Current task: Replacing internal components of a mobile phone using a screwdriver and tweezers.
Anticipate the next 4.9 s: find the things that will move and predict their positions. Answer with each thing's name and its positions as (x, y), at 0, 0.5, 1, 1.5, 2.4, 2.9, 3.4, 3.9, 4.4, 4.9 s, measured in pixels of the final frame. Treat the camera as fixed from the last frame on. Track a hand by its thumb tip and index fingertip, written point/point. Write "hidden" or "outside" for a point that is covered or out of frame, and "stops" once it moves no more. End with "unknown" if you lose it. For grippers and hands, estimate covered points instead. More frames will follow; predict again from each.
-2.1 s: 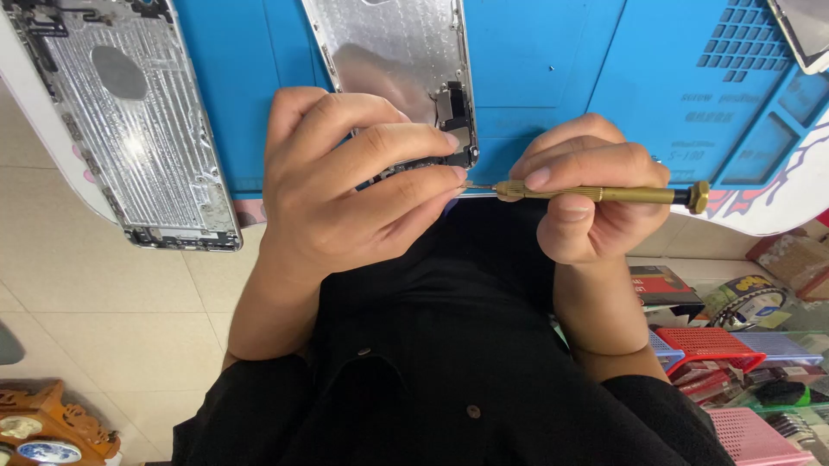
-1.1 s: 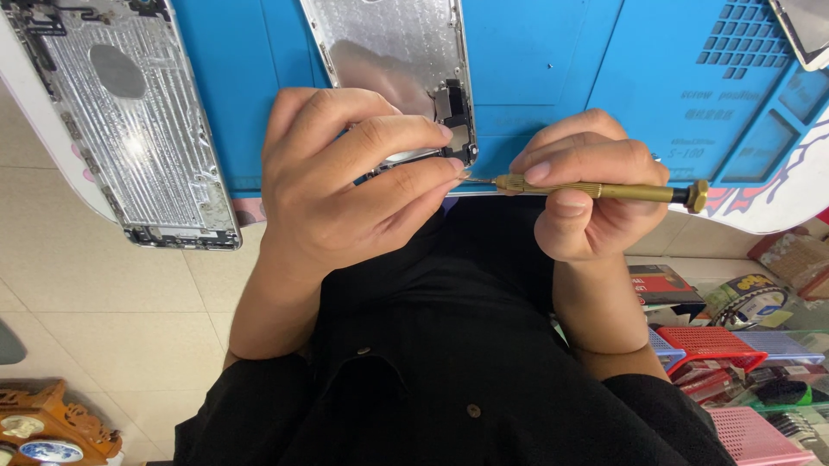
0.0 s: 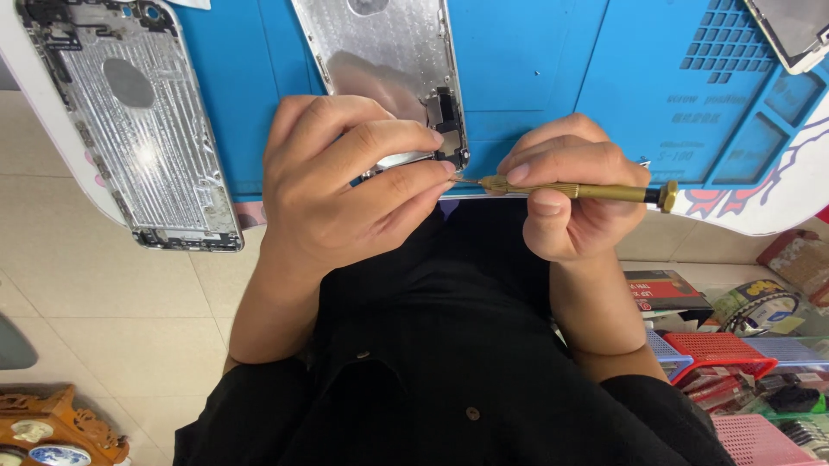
gold precision screwdriver: (573, 190) (569, 188) (574, 188) (558, 197) (487, 194) hidden hidden hidden hidden (763, 342)
silver phone housing with speaker module: (386, 54) (386, 56) (388, 57) (385, 61) (395, 71) (366, 70) (360, 65) (361, 62) (369, 63) (409, 138)
left hand: (455, 167)/(443, 170) (454, 174)/(439, 167) (418, 152)/(446, 137) (424, 149)/(447, 142) (401, 175)/(424, 163) (380, 178)/(410, 169) (390, 184)/(411, 180) (390, 185)/(415, 182) (392, 185)/(420, 185) (654, 241)/(727, 221)
right hand: (538, 190)/(534, 166) (532, 187)/(529, 164) (530, 174)/(537, 159) (502, 178)/(521, 165) (464, 201)/(500, 181) (485, 223)/(497, 216) (434, 228)/(470, 210) (473, 198)/(487, 193) (486, 200)/(489, 187) (734, 356)/(757, 339)

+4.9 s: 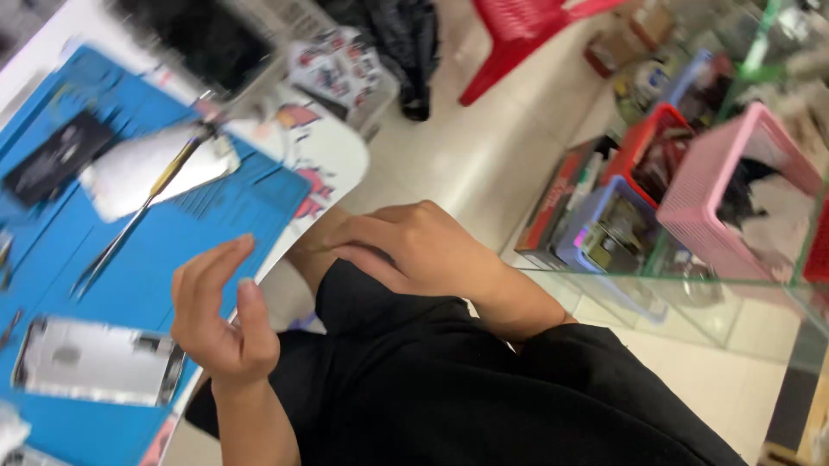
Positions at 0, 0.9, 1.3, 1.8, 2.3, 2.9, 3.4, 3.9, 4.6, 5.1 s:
gold precision screwdriver: (339, 239) (546, 269) (511, 279) (346, 270) (301, 289) (403, 337) (458, 363) (500, 388) (493, 390) (491, 387)
tiny screw: hidden hidden hidden hidden hidden (380, 380) (412, 399) (446, 420) (437, 414) (432, 409)
left hand: (250, 279)/(246, 246) (507, 275)/(512, 261) (481, 301)/(478, 293) (377, 358)/(361, 347) (369, 364)/(353, 357) (392, 407)/(349, 420) (440, 436)/(428, 453) (454, 448)/(433, 462) (447, 440)/(426, 448) (438, 434)/(420, 445)
right hand: (343, 257)/(335, 243) (531, 274)/(533, 265) (498, 293)/(482, 286) (338, 276)/(314, 277) (291, 299)/(268, 297) (406, 328)/(391, 339) (459, 358)/(440, 366) (509, 393)/(477, 378) (506, 397)/(474, 379) (505, 398)/(470, 375)

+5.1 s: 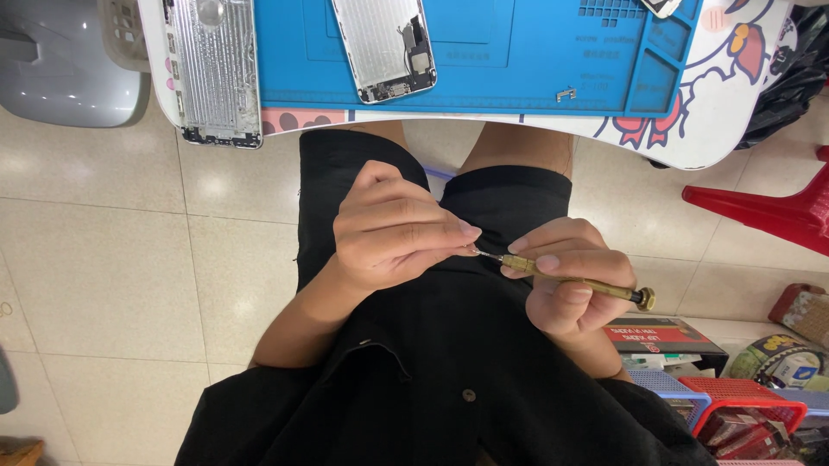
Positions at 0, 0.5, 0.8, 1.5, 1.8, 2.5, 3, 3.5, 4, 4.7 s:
gold precision screwdriver: (567, 277) (564, 271) (570, 272) (566, 264) (563, 263) (561, 260) (561, 254) (561, 251) (559, 247) (533, 109)
tiny screw: (474, 250) (475, 247) (479, 252) (476, 247) (475, 247) (474, 247) (466, 246) (476, 247) (472, 242) (447, 129)
left hand: (477, 255)/(471, 235) (478, 257)/(470, 235) (479, 255)/(471, 233) (479, 253)/(474, 232) (481, 253)/(471, 236) (478, 253)/(470, 235) (481, 255)/(469, 229) (478, 251)/(466, 234) (478, 249)/(466, 226) (399, 99)/(409, 52)
right hand: (575, 291)/(557, 256) (571, 285)/(551, 249) (587, 284)/(562, 250) (578, 276)/(552, 244) (575, 269)/(550, 241) (575, 261)/(549, 240) (577, 257)/(550, 236) (580, 253)/(553, 237) (577, 247)/(551, 232) (512, 107)/(519, 98)

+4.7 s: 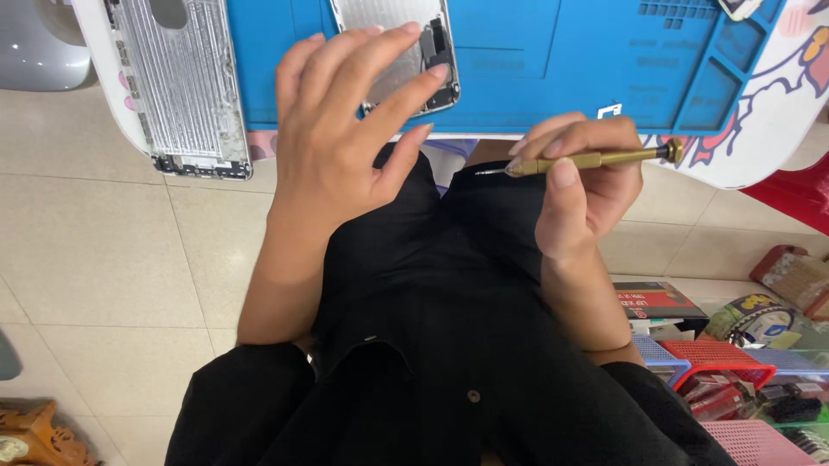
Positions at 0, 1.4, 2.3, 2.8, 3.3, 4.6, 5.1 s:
gold precision screwdriver: (583, 160) (519, 76) (477, 117) hidden hidden (462, 95) (469, 97)
silver phone housing with speaker module: (392, 16) outside outside outside outside outside (366, 21)
tiny screw: (477, 173) (431, 61) (426, 58) hidden hidden hidden hidden
left hand: (418, 130)/(434, 79) (422, 99)/(420, 64) (426, 96)/(421, 66) (420, 107)/(423, 84) (415, 102)/(422, 83) (411, 116)/(420, 81) (410, 107)/(421, 89)
right hand: (559, 160)/(565, 141) (477, 74)/(487, 71) (426, 111)/(440, 75) (453, 125)/(480, 111) (452, 130)/(475, 94) (443, 108)/(517, 120) (431, 102)/(506, 117)

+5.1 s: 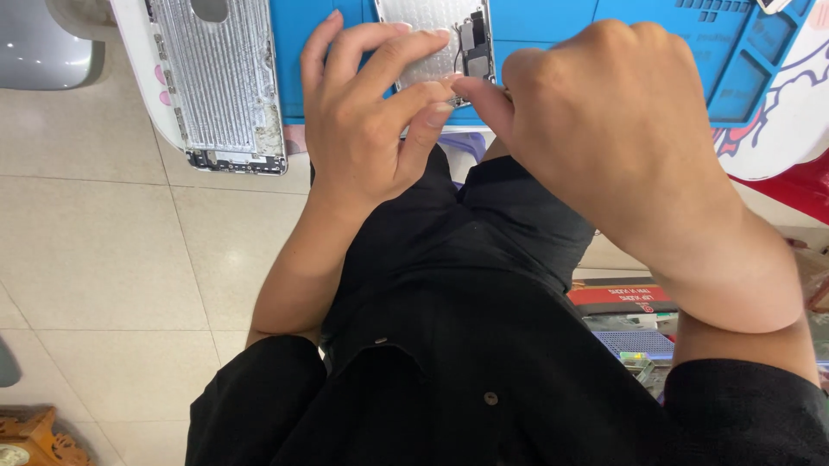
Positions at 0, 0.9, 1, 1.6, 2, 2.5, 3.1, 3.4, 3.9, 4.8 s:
gold precision screwdriver: (506, 93) (682, 110) (695, 111) (721, 52) (693, 106) (680, 119) (665, 113) (661, 115) (657, 112) (631, 64)
silver phone housing with speaker module: (434, 16) outside outside outside outside outside outside outside outside (435, 3)
left hand: (445, 104)/(451, 86) (439, 96)/(438, 56) (441, 93)/(438, 56) (451, 91)/(443, 55) (452, 86)/(445, 46) (451, 84)/(442, 47) (456, 83)/(444, 45) (454, 83)/(442, 45) (450, 84)/(442, 53) (437, 103)/(439, 64)
right hand: (467, 99)/(543, 113) (676, 114)/(690, 102) (684, 116)/(704, 99) (718, 63)/(747, 57) (695, 86)/(756, 50) (650, 93)/(672, 85) (646, 99)/(668, 80) (645, 110)/(661, 85) (653, 113)/(661, 88) (621, 69)/(633, 58)

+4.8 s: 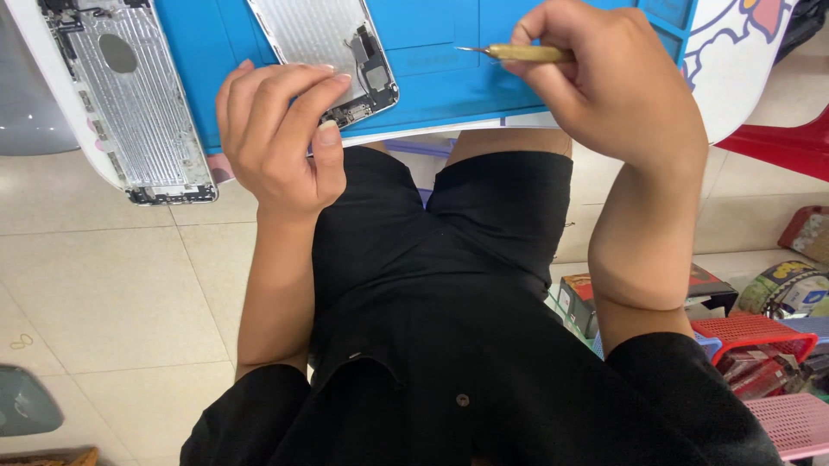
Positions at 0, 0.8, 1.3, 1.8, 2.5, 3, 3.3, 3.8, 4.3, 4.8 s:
gold precision screwdriver: (534, 53) (612, 2) (590, 57) stops
silver phone housing with speaker module: (317, 28) outside outside (291, 6) (305, 19) (311, 25) (313, 20) (317, 9) (317, 9) (322, 15)
curved steel tweezers: hidden hidden hidden hidden (545, 89) (446, 92) (436, 89) stops
left hand: (334, 119)/(343, 81) (323, 117)/(336, 79) (326, 117)/(336, 80) (322, 121)/(333, 82) (316, 115)/(332, 78) (325, 118)/(335, 74) (330, 122)/(341, 73) (334, 144)/(357, 89) (326, 143)/(362, 85) (356, 145)/(365, 84)
right hand: (526, 59)/(534, 47) (613, 19)/outside (588, 2)/outside unknown

